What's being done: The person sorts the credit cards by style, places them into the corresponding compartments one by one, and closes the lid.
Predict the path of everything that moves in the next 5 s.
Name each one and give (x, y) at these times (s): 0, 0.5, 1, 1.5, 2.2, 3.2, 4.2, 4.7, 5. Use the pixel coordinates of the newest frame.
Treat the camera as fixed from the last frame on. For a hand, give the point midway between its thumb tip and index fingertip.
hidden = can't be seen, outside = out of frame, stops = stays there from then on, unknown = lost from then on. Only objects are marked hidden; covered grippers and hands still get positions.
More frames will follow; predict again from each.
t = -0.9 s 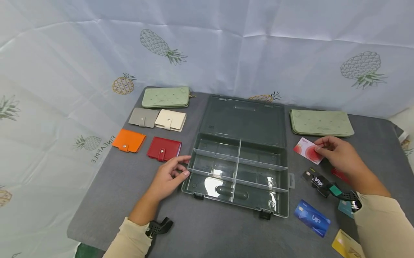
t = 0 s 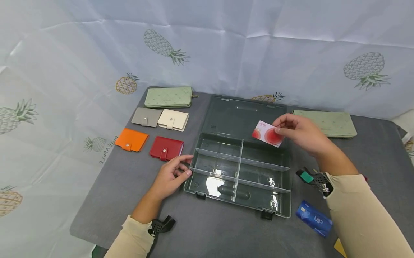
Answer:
pink and white card: (268, 134) (229, 138) (216, 149) stops
black VIP card: (322, 184) (322, 184) (322, 184) (322, 184) (322, 184) hidden (321, 171) (277, 152) (262, 155)
right hand: (275, 129) (235, 133) (220, 146) (217, 147) (219, 145) (298, 163) (320, 161) (276, 142) (260, 149)

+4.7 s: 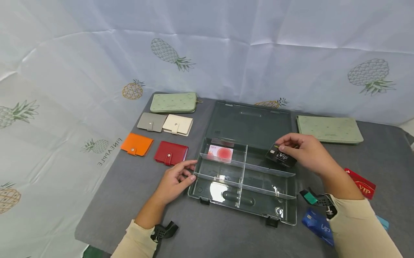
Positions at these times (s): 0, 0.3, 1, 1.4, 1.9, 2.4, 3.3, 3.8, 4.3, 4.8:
black VIP card: (281, 157) (266, 160) (260, 159) (264, 163) stops
red VIP card: (361, 184) (361, 184) (361, 184) (361, 184) (361, 184) (355, 181) (364, 187) (333, 174) (271, 162) (225, 169)
right hand: (280, 147) (264, 153) (258, 157) (264, 159) (302, 163) (357, 172) (370, 180) (335, 166) (271, 155) (223, 163)

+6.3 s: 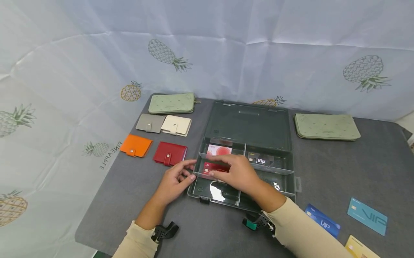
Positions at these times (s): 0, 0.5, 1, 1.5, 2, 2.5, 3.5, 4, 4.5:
light blue VIP card: (367, 216) (367, 216) (367, 215) (367, 214) (361, 209) (331, 190) (257, 179) (259, 178) (260, 184)
right hand: (209, 168) (250, 174) (323, 187) (364, 212) (365, 207) (333, 184) (255, 178) (255, 177) (281, 183)

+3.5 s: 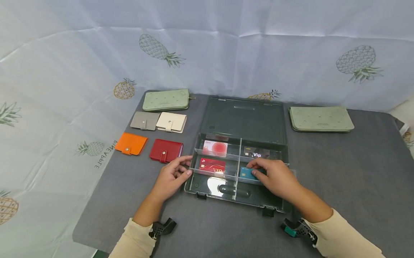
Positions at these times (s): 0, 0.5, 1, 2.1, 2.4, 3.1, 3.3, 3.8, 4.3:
dark blue VIP card: (315, 215) (315, 215) (315, 215) (315, 210) (318, 211) (288, 183) (265, 178) (217, 180) (201, 186)
right hand: (251, 172) (250, 171) (276, 176) (311, 211) (318, 204) (290, 175) (265, 172) (215, 175) (198, 185)

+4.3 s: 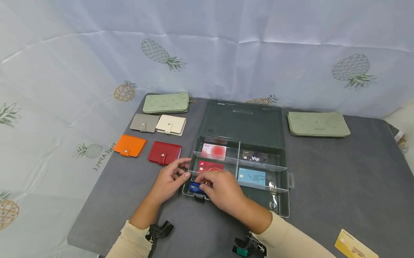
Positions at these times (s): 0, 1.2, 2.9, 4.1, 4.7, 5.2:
gold card: (355, 246) (355, 246) (351, 241) (261, 194) (259, 196) (271, 166)
right hand: (197, 187) (224, 190) (346, 233) (260, 196) (260, 201) (277, 189)

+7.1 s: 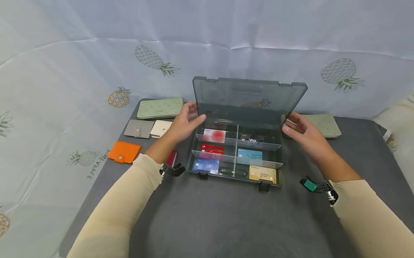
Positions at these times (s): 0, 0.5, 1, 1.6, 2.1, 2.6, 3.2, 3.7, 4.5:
translucent gray compartment box with hinged lid: (239, 134) (239, 146) (239, 145) stops
left hand: (199, 109) (192, 128) (197, 148) (201, 160) (200, 163) (202, 163) (203, 162) (225, 170) (264, 175)
right hand: (289, 120) (295, 139) (287, 158) (256, 164) (213, 165) (212, 163) (211, 162) (242, 172) (274, 176)

